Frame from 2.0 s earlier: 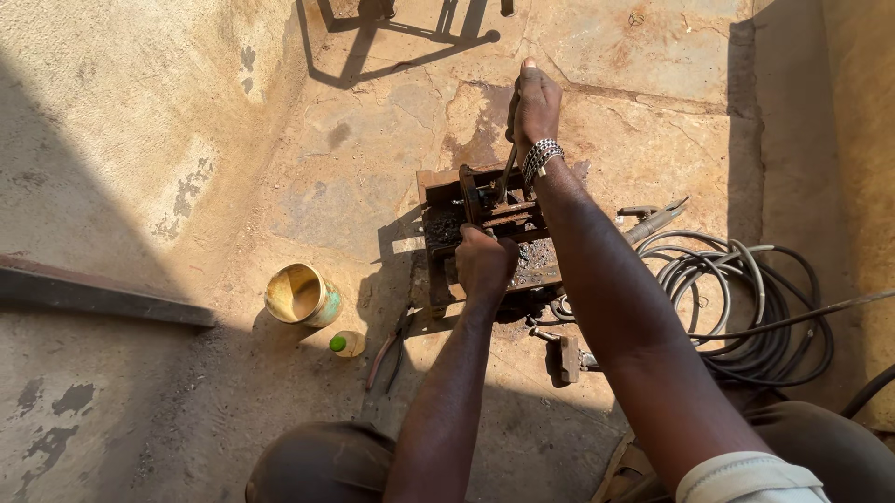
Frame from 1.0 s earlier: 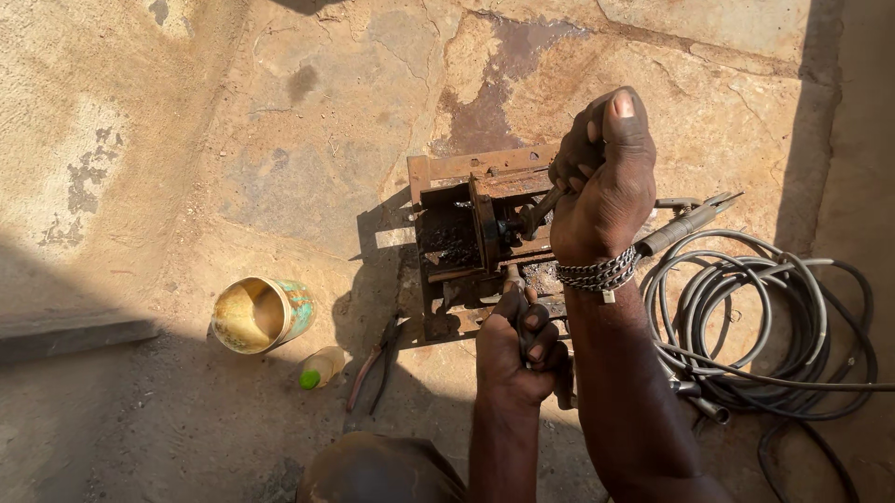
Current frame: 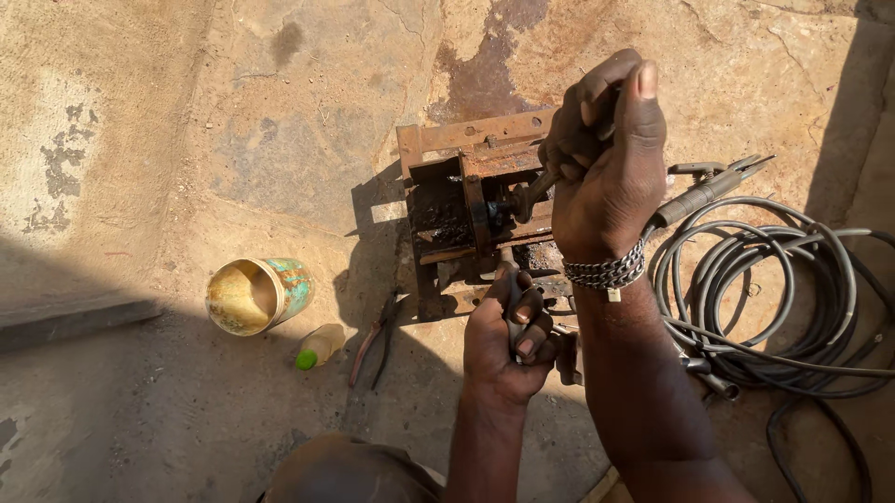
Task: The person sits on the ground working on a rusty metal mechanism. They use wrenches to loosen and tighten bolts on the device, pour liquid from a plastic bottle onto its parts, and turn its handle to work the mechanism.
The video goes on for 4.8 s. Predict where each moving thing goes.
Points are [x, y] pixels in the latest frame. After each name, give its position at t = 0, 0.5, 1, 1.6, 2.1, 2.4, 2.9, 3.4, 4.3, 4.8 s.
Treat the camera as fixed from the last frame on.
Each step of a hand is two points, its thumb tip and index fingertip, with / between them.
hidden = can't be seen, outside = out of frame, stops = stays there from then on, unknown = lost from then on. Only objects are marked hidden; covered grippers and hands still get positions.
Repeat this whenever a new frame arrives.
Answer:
open-end steel wrench: [554, 176] [569, 169] [583, 207] [579, 213] [620, 225] [597, 159] [581, 168] [575, 148] [587, 149] [770, 43]
rusty metal mechanism with handle: [489, 217] [497, 221] [507, 211] [512, 208] [547, 194] [532, 183] [513, 203] [512, 213] [527, 219] [528, 207]
left hand: [499, 270]/[521, 281] [507, 277]/[519, 281] [522, 308]/[533, 300] [530, 312]/[535, 301] [525, 298]/[540, 294] [517, 273]/[537, 261] [521, 262]/[534, 263] [521, 219]/[526, 237] [574, 205]/[515, 201] [562, 219]/[530, 204]
right hand: [659, 70]/[599, 127] [674, 53]/[652, 130] [736, 162]/[680, 194] [703, 188]/[650, 218] [726, 207]/[671, 235] [713, 132]/[661, 169] [713, 80]/[666, 119] [657, 23]/[636, 60] [621, 59]/outside outside

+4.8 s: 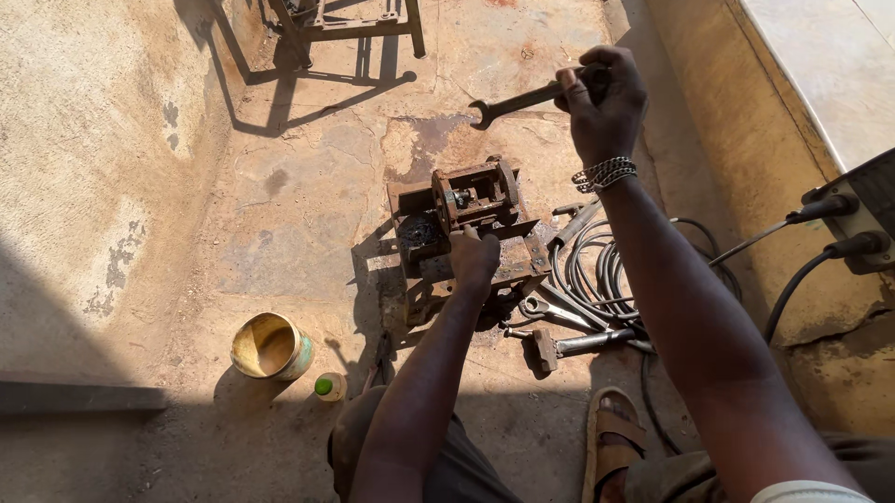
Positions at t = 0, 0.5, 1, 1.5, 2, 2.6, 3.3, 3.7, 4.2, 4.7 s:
open-end steel wrench: [531, 98] [496, 227] [482, 248] [481, 241] [493, 241] [657, 188] [727, 281] [743, 260] [734, 260] [611, 248]
left hand: [488, 236]/[467, 239] [466, 229]/[437, 229] [452, 229]/[419, 216] [449, 234]/[416, 218] [453, 237]/[420, 222] [451, 234]/[419, 219] [450, 238]/[422, 222] [448, 237]/[420, 225] stops
right hand: [568, 74]/[583, 64] [502, 239]/[498, 240] [494, 257]/[495, 271] [496, 255]/[493, 268] [504, 262]/[501, 278] [623, 249]/[606, 252] [690, 270]/[687, 253] [747, 268]/[700, 252] [715, 253]/[681, 241] [728, 223]/[691, 225]

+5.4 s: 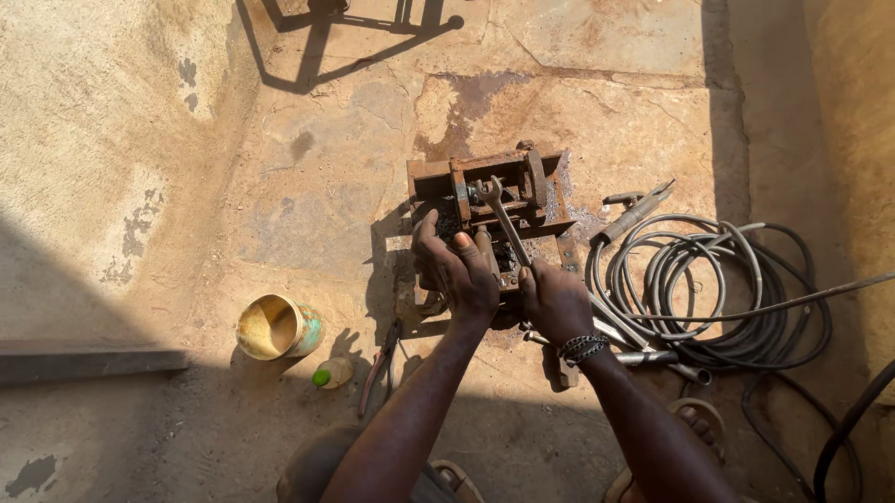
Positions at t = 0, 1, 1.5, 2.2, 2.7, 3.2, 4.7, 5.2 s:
open-end steel wrench: [509, 231] [524, 235] [507, 247] [609, 183] [531, 237] [600, 232] [605, 231] [590, 235]
stained cream and teal plastic tub: [278, 328] [278, 328] [278, 328] [278, 328] [278, 328] [278, 328] [303, 308] [297, 305]
left hand: [464, 232]/[436, 215] [461, 237]/[438, 217] [463, 233]/[441, 214] [461, 235]/[442, 217] [466, 228]/[446, 210] [268, 280]/[223, 295] [273, 319]/[268, 318] [357, 371]/[334, 346]
right hand: [526, 254]/[533, 264] [534, 272]/[539, 292] [517, 270]/[525, 277] [625, 274]/[611, 292] [534, 279]/[533, 294] [575, 258]/[559, 271] [591, 249]/[576, 264] [578, 251]/[560, 264]

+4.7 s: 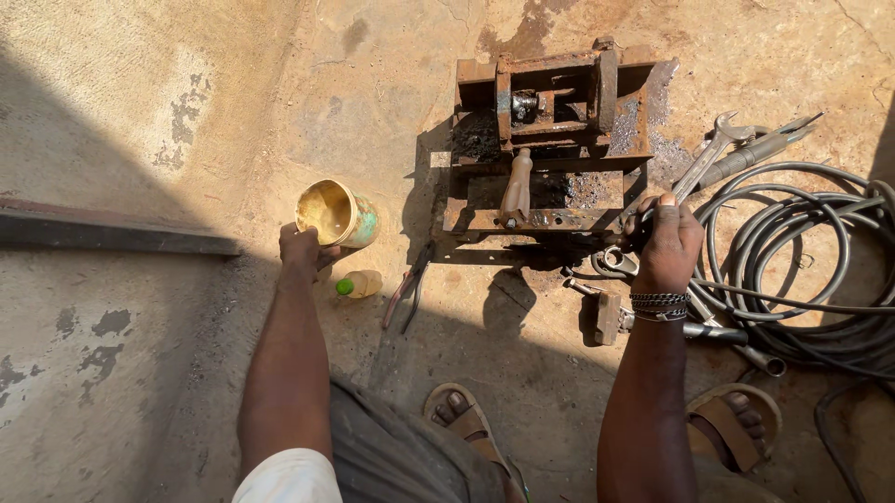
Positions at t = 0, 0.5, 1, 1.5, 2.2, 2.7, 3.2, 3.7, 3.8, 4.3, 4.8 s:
open-end steel wrench: [695, 172] [673, 175] [710, 151] [679, 144] [692, 139] [686, 141] [685, 147] [715, 147] [722, 143] [735, 147] [713, 141]
plastic bottle with green cap: [359, 285] [365, 276] [381, 193] [464, 106] [506, 79] [507, 79] [487, 69] [390, 97] [387, 103] [412, 123] [433, 119]
left hand: [315, 221]/[313, 220] [390, 285]/[372, 257] [393, 209]/[372, 176] [465, 125]/[407, 49] [489, 100]/[456, 38] [479, 100]/[456, 36] [470, 92]/[433, 28] [379, 91]/[332, 81] [378, 102]/[336, 98] [411, 116]/[390, 127] [436, 113]/[417, 128]
right hand: [670, 193]/[646, 209] [651, 193]/[625, 206] [671, 182]/[645, 198] [643, 177]/[617, 192] [648, 180]/[619, 196] [645, 182]/[617, 200] [647, 184]/[618, 201] [677, 181]/[647, 197] [685, 178]/[654, 195] [716, 186]/[692, 200] [716, 175]/[692, 193]

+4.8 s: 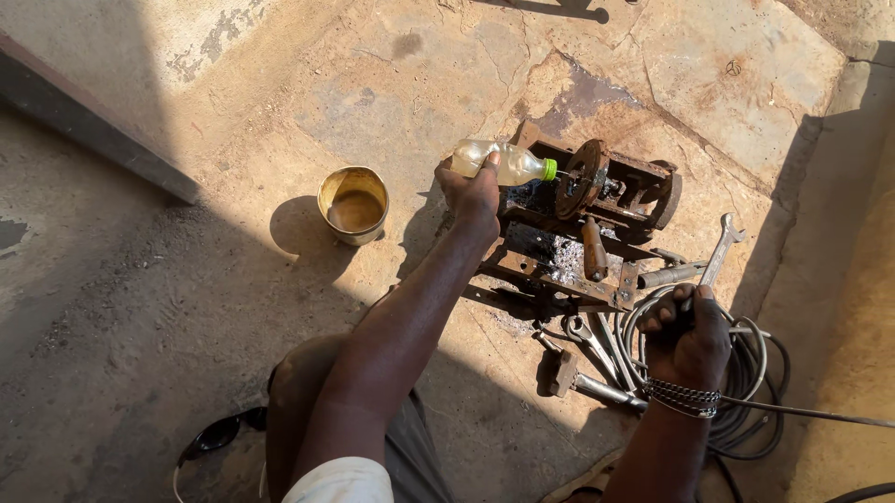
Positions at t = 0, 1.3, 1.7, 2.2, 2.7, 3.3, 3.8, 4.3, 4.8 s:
open-end steel wrench: [713, 267] [721, 271] [719, 278] [723, 276] [721, 283] [656, 168] [666, 169] [660, 184] [665, 189]
plastic bottle with green cap: [501, 163] [327, 174] [327, 224] [327, 278] stops
left hand: [495, 157]/[462, 161] [324, 148]/[326, 148] [306, 266]/[285, 246] [309, 237]/[273, 218] [579, 233]/[567, 252] [586, 261]/[576, 264] [585, 259]/[584, 257] [561, 246]/[579, 256] [565, 275]/[585, 278]
right hand: [709, 290]/[688, 297] [714, 294]/[689, 306] [709, 297]/[686, 310] [705, 306]/[687, 305] [833, 303]/[776, 290] [748, 98]/[717, 115] [739, 118]/[716, 128] [759, 122]/[723, 161] [766, 187]/[718, 212]

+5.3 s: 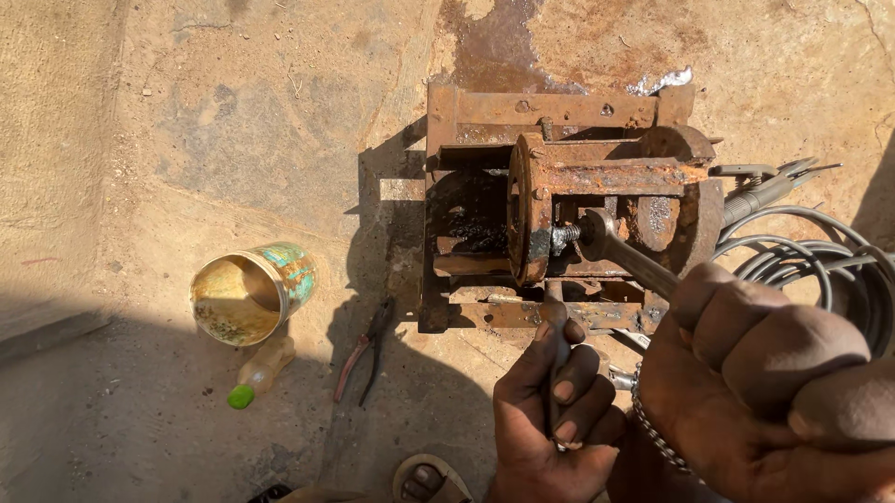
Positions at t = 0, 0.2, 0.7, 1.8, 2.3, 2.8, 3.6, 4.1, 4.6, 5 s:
open-end steel wrench: [657, 275] [650, 281] [660, 277] [655, 130] [641, 118] [625, 105] [675, 109] [655, 163] [664, 290] [650, 192]
left hand: [544, 328]/[572, 331] [539, 328]/[565, 332] [540, 264]/[563, 285] [596, 276]/[561, 264] [585, 271]/[550, 256] [578, 254]/[547, 243] [609, 250]/[579, 249] [598, 230]/[576, 225] [586, 241]/[571, 239] [605, 250]/[574, 240]
right hand: [859, 438]/[781, 404] [874, 480]/[764, 416] [875, 329]/[757, 313] outside unknown

